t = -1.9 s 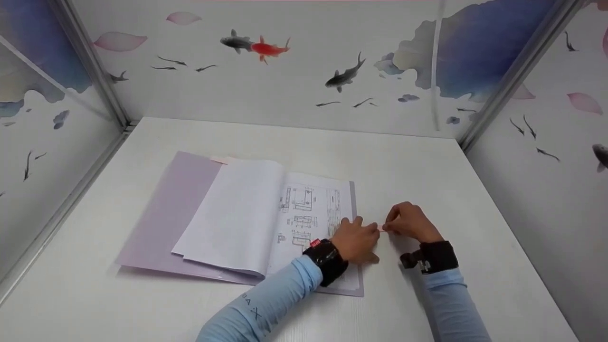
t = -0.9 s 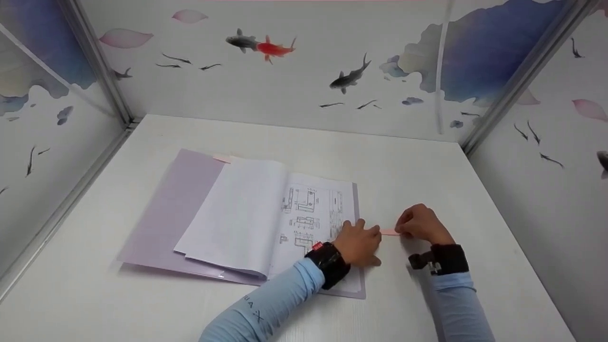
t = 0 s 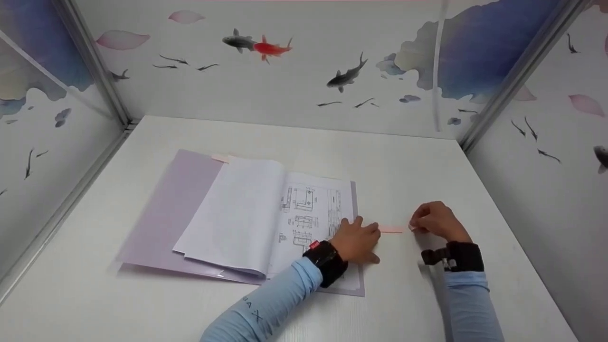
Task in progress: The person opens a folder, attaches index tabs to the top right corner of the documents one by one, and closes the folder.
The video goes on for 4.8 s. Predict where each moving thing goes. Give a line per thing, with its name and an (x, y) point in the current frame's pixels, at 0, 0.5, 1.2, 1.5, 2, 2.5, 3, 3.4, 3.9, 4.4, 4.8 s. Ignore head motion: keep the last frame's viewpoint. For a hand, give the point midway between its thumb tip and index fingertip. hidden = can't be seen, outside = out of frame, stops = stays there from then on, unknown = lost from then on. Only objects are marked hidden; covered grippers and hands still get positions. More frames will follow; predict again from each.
pink index tab: (409, 228) (408, 218) (378, 215) (367, 211) (349, 188) (344, 185) stops
left hand: (383, 248) (382, 245) (340, 258) stops
right hand: (414, 223) (412, 215) (384, 211) (372, 206) (353, 185) (349, 181) (348, 182) (351, 182) stops

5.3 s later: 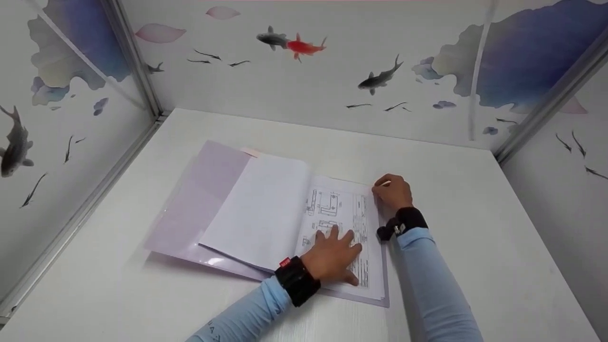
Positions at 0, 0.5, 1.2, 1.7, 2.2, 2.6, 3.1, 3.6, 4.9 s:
pink index tab: (373, 187) (381, 189) (385, 193) (385, 193) (385, 193) (385, 193) (385, 193) (352, 155) (250, 158)
white technical drawing page: (342, 236) (342, 236) (342, 236) (342, 236) (341, 233) (340, 230) (339, 225) (324, 216) (268, 217)
left hand: (363, 267) (363, 267) (363, 262) (359, 267) (343, 272) (334, 268) (331, 262) (300, 253) (255, 253)
right hand: (379, 188) (393, 185) (366, 250) (365, 259) (363, 252) (368, 236) (370, 241) (364, 249) (364, 249)

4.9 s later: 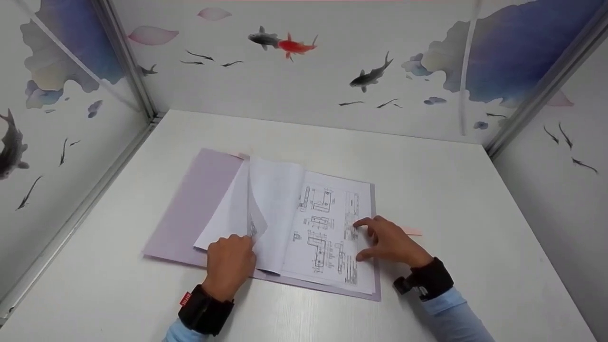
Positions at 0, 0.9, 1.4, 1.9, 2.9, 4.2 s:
left hand: (251, 250) (249, 261) (302, 263) (345, 264) (362, 254) (401, 239)
right hand: (358, 243) (358, 243) (359, 242) (360, 242) (403, 229) (407, 225)

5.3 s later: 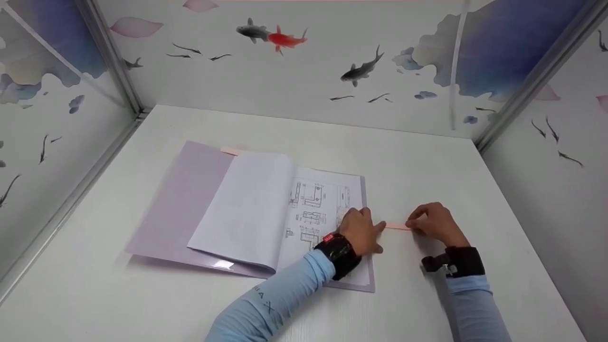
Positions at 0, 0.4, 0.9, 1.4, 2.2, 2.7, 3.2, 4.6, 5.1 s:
pink index tab: (403, 225) (412, 226) (422, 222) (415, 219) (361, 184) (353, 179) (351, 179) (354, 179) (357, 179)
left hand: (386, 237) (386, 237) (384, 235) (364, 255) (359, 260) stops
right hand: (410, 223) (418, 224) (425, 219) (419, 216) (366, 183) (358, 176) (357, 176) (361, 178) (364, 178)

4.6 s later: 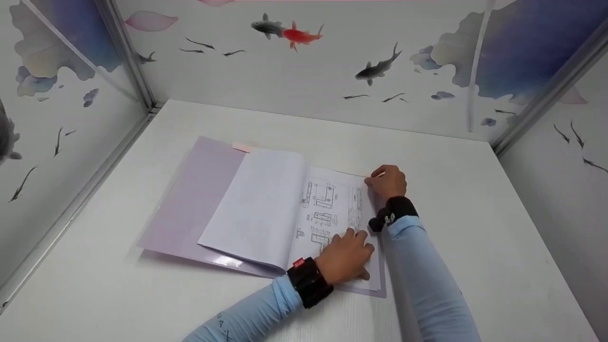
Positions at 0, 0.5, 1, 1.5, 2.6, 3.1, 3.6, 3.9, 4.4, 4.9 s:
pink index tab: (368, 181) (370, 181) (371, 181) (370, 181) (380, 183) stops
left hand: (372, 265) (372, 266) (372, 266) (372, 266) (370, 266) (370, 266) (363, 270) (353, 273) (334, 261) (335, 257)
right hand: (373, 179) (377, 180) (376, 180) (375, 180) (379, 191) (367, 243) (365, 252) (363, 247) (362, 242) (373, 239)

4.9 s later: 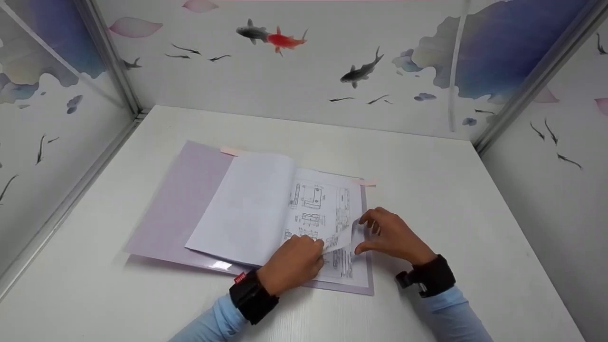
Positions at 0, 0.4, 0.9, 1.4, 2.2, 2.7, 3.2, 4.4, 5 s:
pink index tab: (368, 183) (356, 168) (278, 131) (233, 149) stops
white technical drawing page: (325, 218) (318, 211) (283, 196) (254, 209) (249, 212) stops
left hand: (324, 256) (304, 245) (262, 242) (240, 245) (235, 255) (235, 258) (276, 245) (372, 249) (391, 248)
right hand: (360, 238) (355, 243) (355, 242) (355, 242) (355, 242) (355, 242) (359, 236) (395, 225) (400, 224)

